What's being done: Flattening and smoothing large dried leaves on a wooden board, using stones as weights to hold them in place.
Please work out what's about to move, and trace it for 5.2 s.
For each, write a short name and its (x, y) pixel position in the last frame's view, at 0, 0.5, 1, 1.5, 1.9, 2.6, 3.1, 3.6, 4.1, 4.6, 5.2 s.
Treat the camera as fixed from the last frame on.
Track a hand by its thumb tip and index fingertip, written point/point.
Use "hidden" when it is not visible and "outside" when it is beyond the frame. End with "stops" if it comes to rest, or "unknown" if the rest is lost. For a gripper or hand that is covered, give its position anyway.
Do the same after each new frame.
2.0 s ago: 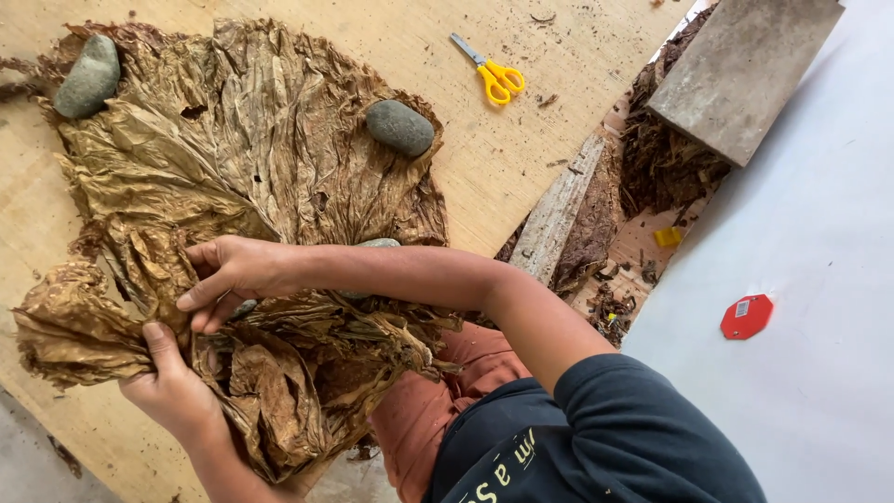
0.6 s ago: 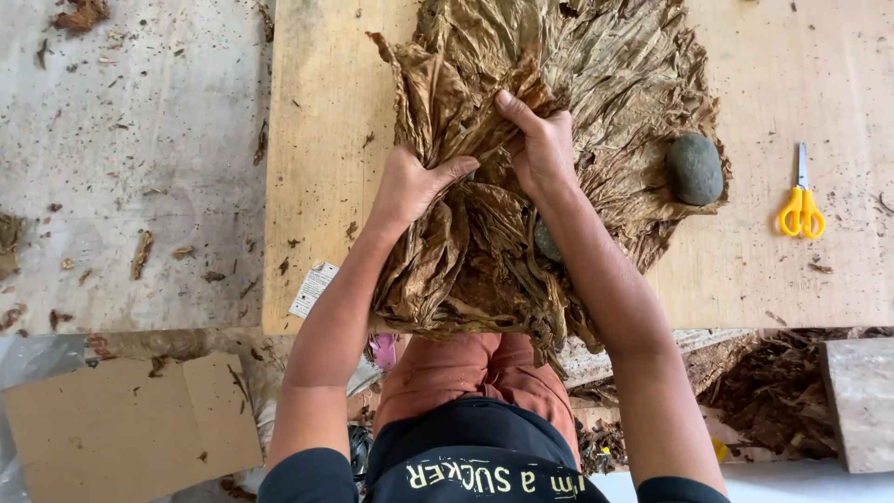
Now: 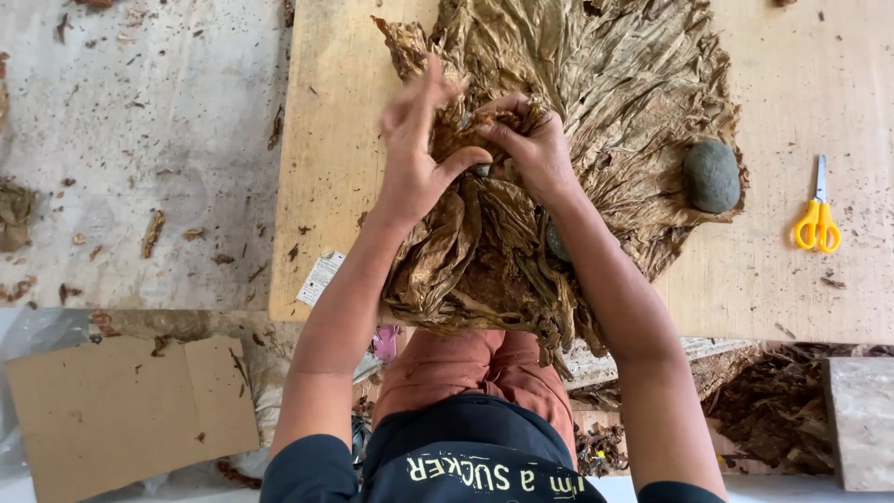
left hand: (488, 155)/(431, 66) (417, 102)/(426, 114) (394, 92)/(408, 104) (383, 92)/(396, 99) (463, 121)/(452, 117) (390, 87)/(383, 113) (381, 85)/(372, 73) (483, 150)/(483, 111) (467, 136)/(459, 135) (462, 132)/(455, 132) (462, 126)/(457, 127)
right hand: (485, 125)/(483, 119) (498, 112)/(501, 100) (522, 93)/(510, 86) (523, 102)/(541, 61) (485, 139)/(478, 101) (464, 170)/(463, 160) (473, 136)/(469, 122) (471, 143)/(465, 133) (466, 142)/(463, 134) (460, 160)/(455, 132) (466, 158)/(482, 143)

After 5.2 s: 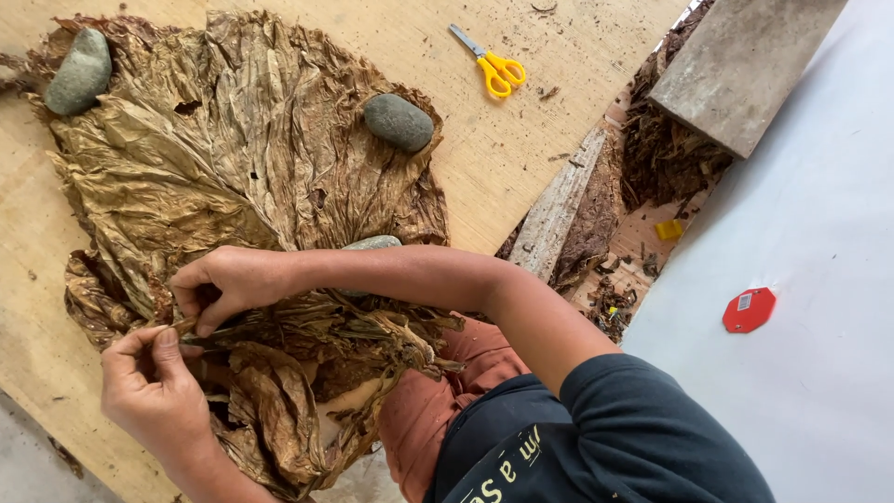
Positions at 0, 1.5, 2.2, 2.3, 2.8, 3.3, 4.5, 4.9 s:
large dried brown leaf: (251, 363) (257, 367) (257, 372) (256, 368) (247, 388) (252, 387) (239, 394) (252, 386)
left hand: (166, 325)/(161, 333) (190, 313)/(179, 324) (146, 331)/(147, 331) (142, 334)/(139, 334) (139, 344)/(141, 342) (163, 333)/(168, 330) (105, 364)/(112, 360) (198, 332)/(186, 323)
right hand: (202, 338)/(197, 317) (217, 344)/(183, 316) (209, 352)/(171, 319) (182, 325)/(184, 322) (204, 339)/(196, 323) (200, 325)/(181, 321) (187, 328)/(186, 317) (180, 318)/(181, 318)

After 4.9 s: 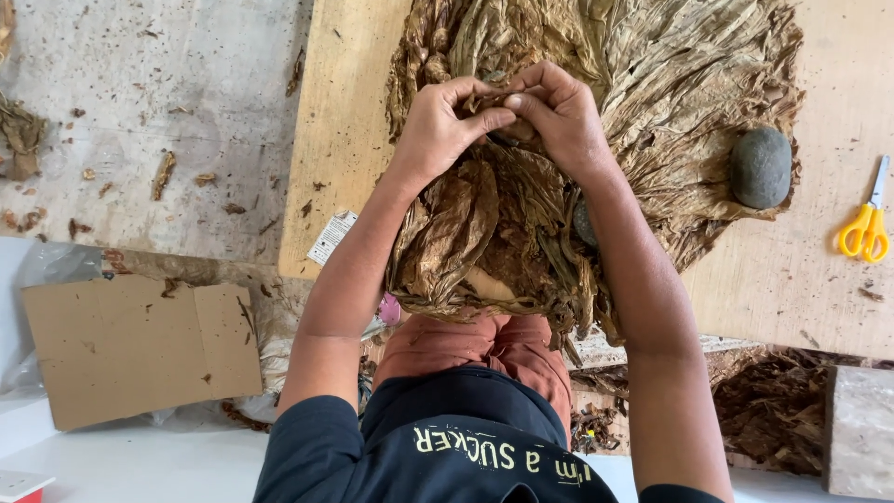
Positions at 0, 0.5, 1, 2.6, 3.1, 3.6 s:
large dried brown leaf: (475, 196) (470, 198) (473, 191) (489, 166) (599, 139) (594, 122)
left hand: (510, 122)/(506, 105) (493, 92)/(491, 93) (485, 85)/(486, 81) (465, 4)/(468, 0) unknown
right hand: (508, 97)/(510, 98) (521, 108)/(535, 97) (565, 56)/(574, 62) (670, 146)/(735, 117) (558, 242)/(621, 223) (657, 232)/(664, 193)

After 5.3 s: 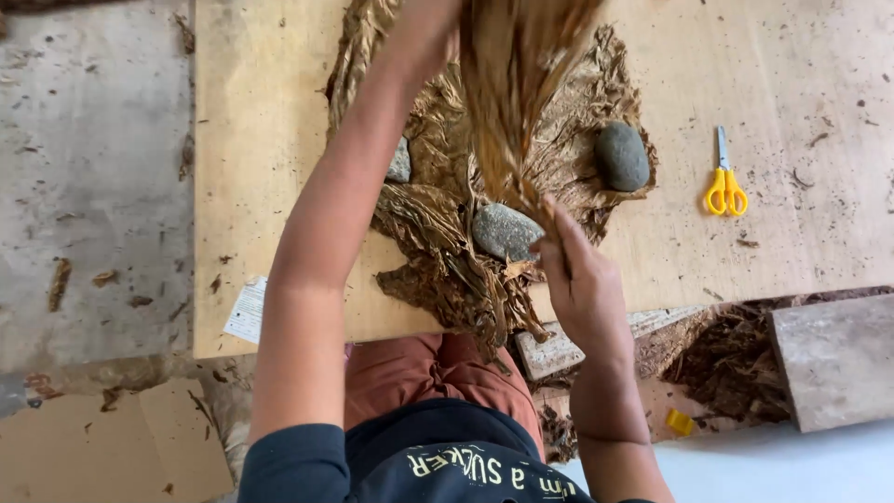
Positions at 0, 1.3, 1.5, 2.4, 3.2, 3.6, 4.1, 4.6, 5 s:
large dried brown leaf: (520, 63) (478, 121) (472, 121) (452, 120) (453, 115) (452, 114) (460, 117) stops
left hand: (496, 6)/outside (398, 81)/(391, 48) (391, 83)/(382, 54) (579, 166)/(563, 100) (580, 181)/(573, 104) (577, 180)/(579, 109) (584, 174)/(576, 109) (588, 182)/(575, 116) (593, 180)/(580, 107)
right hand: (541, 246)/(544, 203) (564, 156)/(600, 106) (555, 159)/(600, 106) (592, 169)/(614, 134) (620, 96)/(619, 106) (620, 70)/(620, 88) (601, 164)/(638, 115) (611, 178)/(603, 162) (597, 193)/(626, 129)

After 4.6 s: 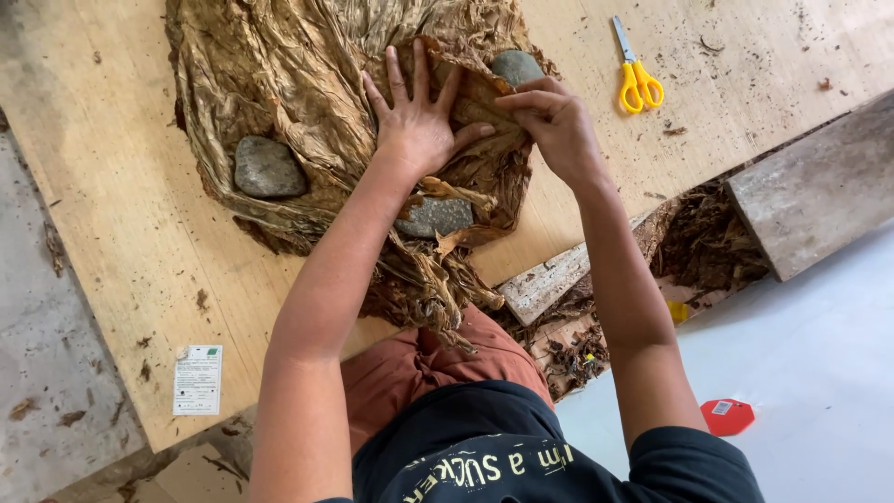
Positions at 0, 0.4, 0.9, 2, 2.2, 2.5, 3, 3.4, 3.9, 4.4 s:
large dried brown leaf: (335, 101) (339, 101) (338, 102) (335, 105) (340, 101) (338, 112) (339, 81) stops
smooth dark oval stone: (517, 70) (517, 70) (529, 89) (482, 67) (486, 56) stops
left hand: (491, 127)/(458, 59) (498, 122)/(460, 47) (510, 138)/(469, 53) (500, 130)/(450, 58) (504, 134)/(451, 60) (507, 150)/(469, 83) (493, 157)/(479, 128) (462, 168)/(443, 128) (459, 164)/(444, 129) (453, 164)/(442, 128)
right hand: (514, 114)/(499, 100) (504, 136)/(509, 57) (530, 115)/(536, 62) (471, 99)/(483, 54) (476, 92)/(481, 43) (550, 72)/(549, 50) (503, 133)/(496, 106) (509, 112)/(495, 105) (506, 119)/(496, 114) (502, 135)/(493, 132)

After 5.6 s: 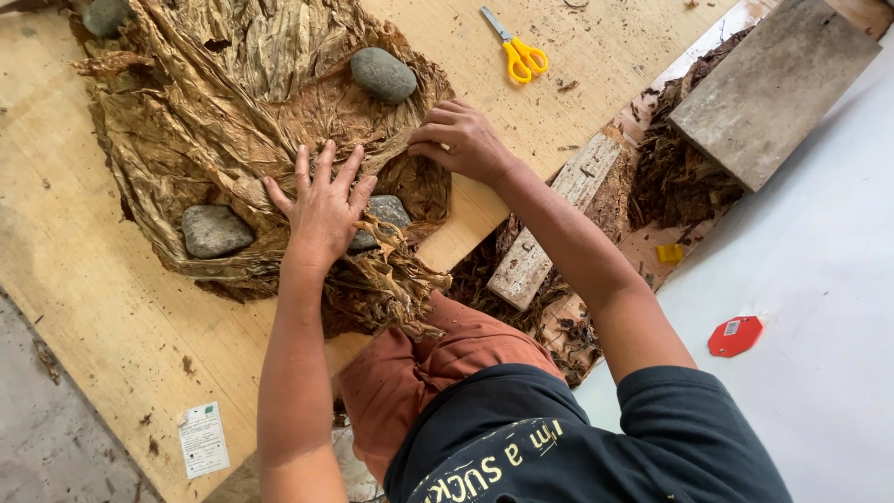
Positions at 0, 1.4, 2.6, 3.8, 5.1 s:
large dried brown leaf: (254, 140) (250, 162) (257, 180) (278, 157) (258, 140)
angular grey stone: (215, 231) (193, 237) (223, 172) (211, 215) (211, 215)
flat speckled grey stone: (379, 219) (379, 219) (379, 219) (379, 216) (374, 180)
left hand: (374, 176)/(361, 152) (311, 276)/(293, 245) (188, 244)/(174, 224) (346, 238)/(344, 199) (353, 238)/(352, 223)
right hand: (407, 148)/(410, 143) (214, 257)/(162, 226) (231, 181)/(211, 147) (378, 236)/(365, 203) (376, 204)/(382, 158)

